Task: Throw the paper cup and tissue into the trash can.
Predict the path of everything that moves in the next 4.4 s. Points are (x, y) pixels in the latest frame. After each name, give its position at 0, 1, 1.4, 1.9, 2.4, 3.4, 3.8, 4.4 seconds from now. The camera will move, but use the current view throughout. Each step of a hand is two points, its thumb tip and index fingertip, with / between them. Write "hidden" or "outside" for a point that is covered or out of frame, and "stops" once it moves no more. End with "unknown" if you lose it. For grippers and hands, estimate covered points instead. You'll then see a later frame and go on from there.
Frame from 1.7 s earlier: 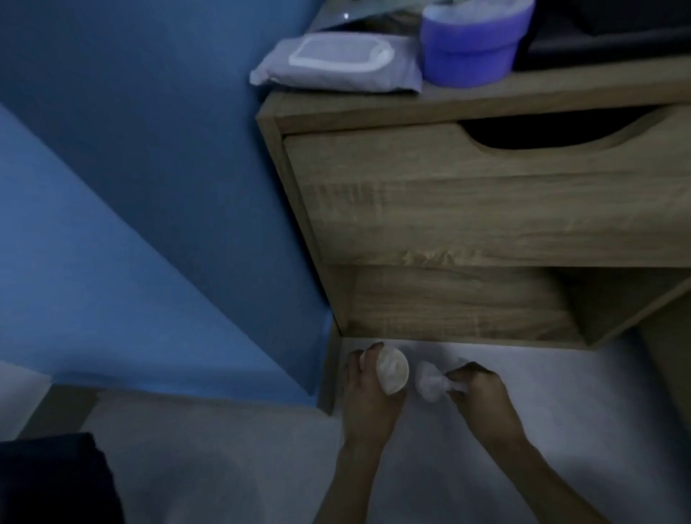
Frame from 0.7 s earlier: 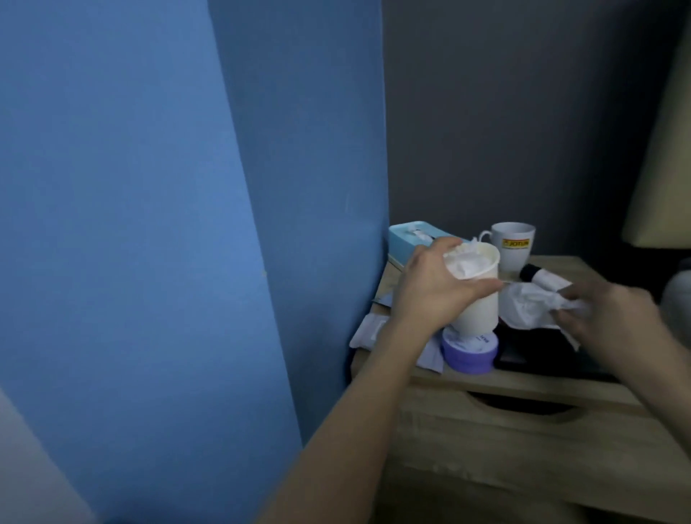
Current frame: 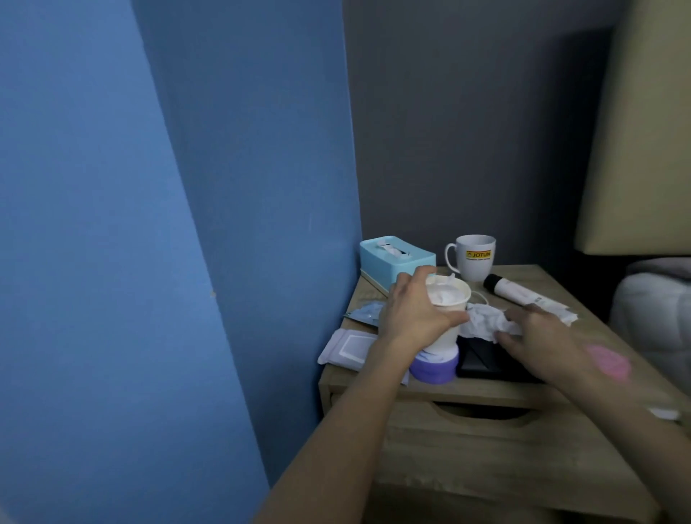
crumpled white tissue: (486, 322) (494, 325) (501, 313) (501, 313) hidden hidden hidden hidden
left hand: (470, 311)/(436, 265) (482, 305)/(440, 266) (430, 216)/(421, 224) unknown
right hand: (500, 335)/(508, 324) (531, 331)/(525, 313) (577, 252)/(563, 226) unknown

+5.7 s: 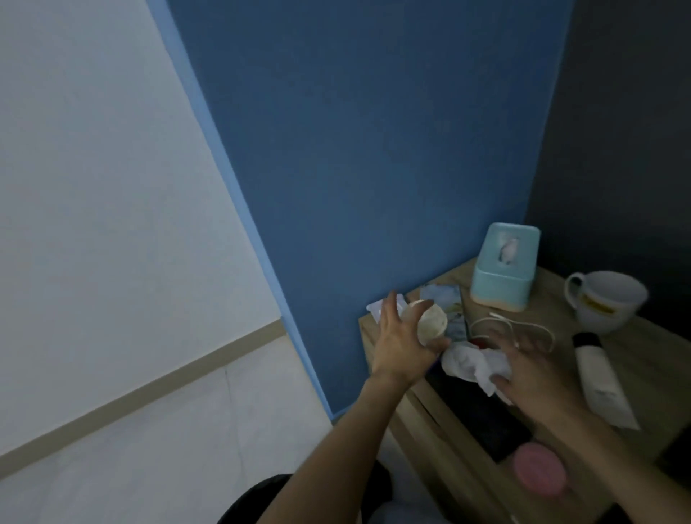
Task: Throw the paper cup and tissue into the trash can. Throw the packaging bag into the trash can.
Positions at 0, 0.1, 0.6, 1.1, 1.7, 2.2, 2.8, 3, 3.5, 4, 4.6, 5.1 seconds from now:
white paper cup: (429, 322) (429, 322) (431, 327) (266, 417) outside hidden hidden hidden hidden hidden hidden hidden
crumpled white tissue: (475, 365) (475, 366) (471, 368) (289, 417) outside outside outside outside outside outside hidden hidden
black lined trash can: (257, 503) (257, 503) (257, 503) (257, 503) (257, 503) (257, 503) (257, 503) (257, 503) (257, 503) (257, 503) (257, 503) outside
colorful plastic packaging bag: (446, 306) (446, 306) (446, 306) (446, 306) (446, 306) (446, 306) (446, 306) (445, 315) (400, 312) (258, 472) outside (263, 427)
left hand: (449, 339)/(429, 303) (447, 345)/(432, 317) (430, 342)/(421, 329) (266, 438)/(265, 426) outside (337, 416)/(327, 390) (439, 380)/(429, 344) (438, 379)/(430, 346) (368, 319)/(381, 326) (228, 511)/(233, 503) outside outside
right hand: (483, 363)/(492, 344) (492, 380)/(486, 359) (485, 367)/(471, 358) (332, 391)/(325, 384) outside (364, 373)/(355, 355) (453, 335)/(467, 327) (455, 334)/(461, 324) (424, 345)/(416, 338) (311, 472)/(319, 459) outside outside

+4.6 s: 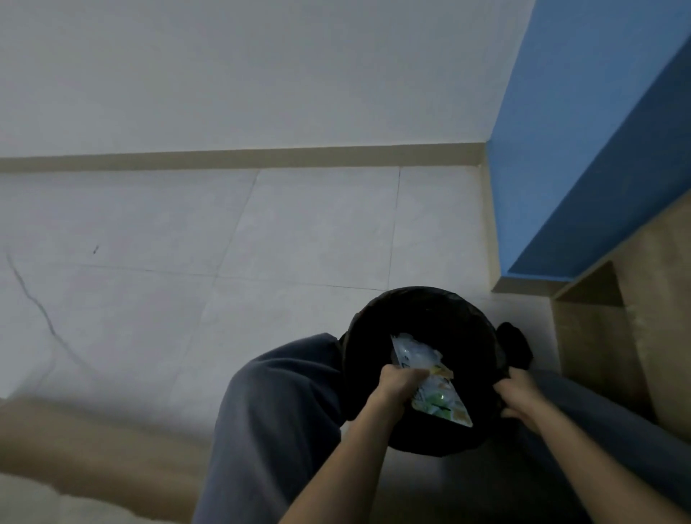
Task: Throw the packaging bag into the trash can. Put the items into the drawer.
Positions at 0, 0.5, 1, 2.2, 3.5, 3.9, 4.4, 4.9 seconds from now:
black lined trash can: (421, 370) (423, 368) (433, 303) (436, 219) stops
colorful plastic packaging bag: (432, 380) (439, 237) stops
wooden drawer: (661, 303) (661, 303) (661, 303) (661, 303) (662, 379) (661, 401) outside outside
left hand: (431, 374)/(423, 380) (373, 367)/(353, 341) (381, 290)/(367, 279) (683, 333)/(673, 288) (683, 383)/(666, 348) (606, 363)/(593, 338) outside outside
right hand: (500, 387)/(492, 377) (502, 387)/(494, 371) (501, 295)/(494, 302) outside outside outside outside outside

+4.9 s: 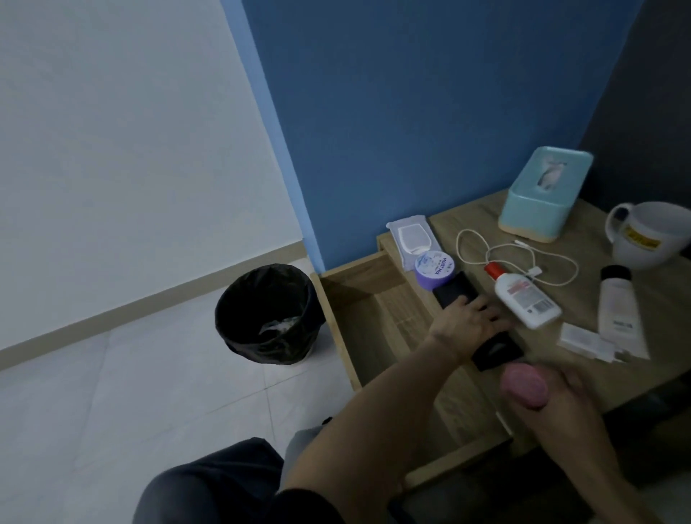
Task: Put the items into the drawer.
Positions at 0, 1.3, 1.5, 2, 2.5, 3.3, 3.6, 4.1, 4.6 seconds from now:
long black wallet: (476, 321) (385, 390) stops
round pink jar: (525, 386) hidden hidden (456, 440) stops
round purple jar: (434, 269) (434, 269) (434, 269) (434, 269) (420, 270) hidden hidden hidden (373, 316)
white bottle with red cap: (525, 297) (525, 297) (525, 297) (525, 297) (504, 302) (414, 360) (412, 369) (428, 377) (428, 377)
left hand: (476, 344)/(508, 318) (373, 395)/(412, 378) (369, 396)/(405, 375) (405, 275)/(386, 262) (427, 281)/(411, 257) unknown
right hand: (503, 397)/(529, 370) (414, 436)/(424, 425) (415, 437)/(424, 422) (466, 337)/(472, 326) (492, 329)/(509, 314) (392, 362)/(402, 355) (394, 355)/(404, 352) (380, 307)/(387, 283) (383, 253)/(398, 239)

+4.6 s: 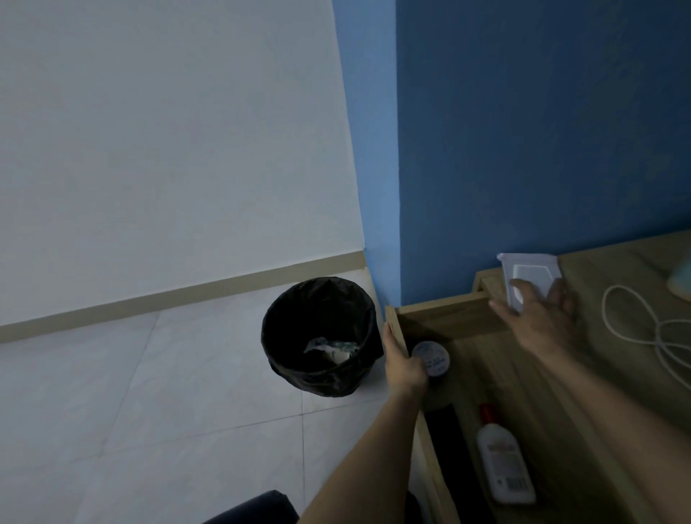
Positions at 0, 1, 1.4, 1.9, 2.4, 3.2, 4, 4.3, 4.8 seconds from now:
wooden drawer: (480, 411) (487, 421) (489, 424) (475, 451) (476, 427) (502, 457) (500, 457) (504, 453) (489, 452)
lilac wet wipes pack: (532, 280) (489, 364) (473, 363) stops
white charger plug: outside outside outside outside outside (630, 441) (429, 416) (414, 402) (413, 404)
left hand: (414, 367)/(387, 323) (413, 366)/(388, 321) (413, 367)/(389, 321) (425, 339)/(397, 321) (458, 325)/(431, 312) (446, 339)/(420, 316) (389, 357)/(367, 331) stops
right hand: (493, 299)/(513, 281) (472, 394)/(485, 359) (448, 388)/(464, 354) (465, 406)/(462, 377) outside (612, 457)/(633, 435) (429, 436)/(439, 413) (414, 411)/(422, 400) (413, 413)/(416, 400)

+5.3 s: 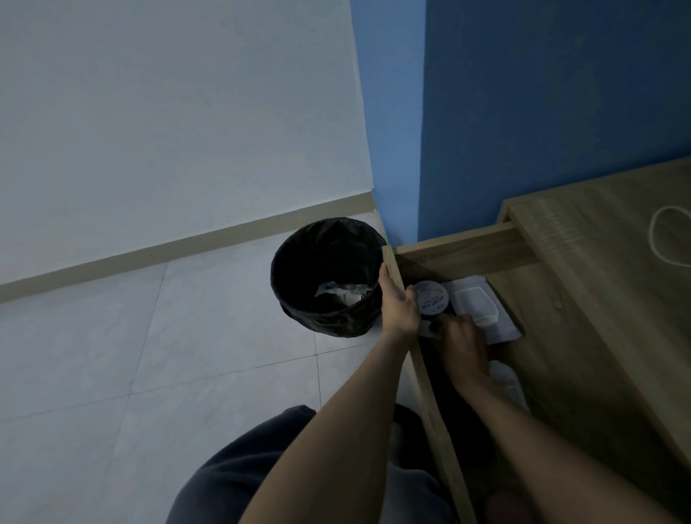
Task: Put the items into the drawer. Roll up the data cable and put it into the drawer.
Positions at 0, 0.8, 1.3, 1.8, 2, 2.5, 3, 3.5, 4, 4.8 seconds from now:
wooden drawer: (502, 378) (509, 387) (509, 368) (523, 363) (531, 368) (500, 364) (541, 390) (536, 399) (526, 388) hidden
white charger plug: (428, 330) (452, 324) stops
white tube with black cap: outside outside outside outside outside (569, 343) (491, 400) (489, 406) (512, 424) hidden
left hand: (409, 290)/(385, 263) (445, 273)/(414, 255) (472, 260)/(444, 250) (498, 258)/(472, 241) (493, 262)/(468, 242) (443, 275)/(415, 255) (417, 286)/(391, 264) (418, 284)/(391, 263) (421, 282)/(395, 263) unknown
right hand: (435, 336)/(436, 329) (668, 374)/(677, 341) outside outside outside (546, 394)/(579, 355) (484, 446)/(500, 402) (475, 451)/(491, 404) outside unknown

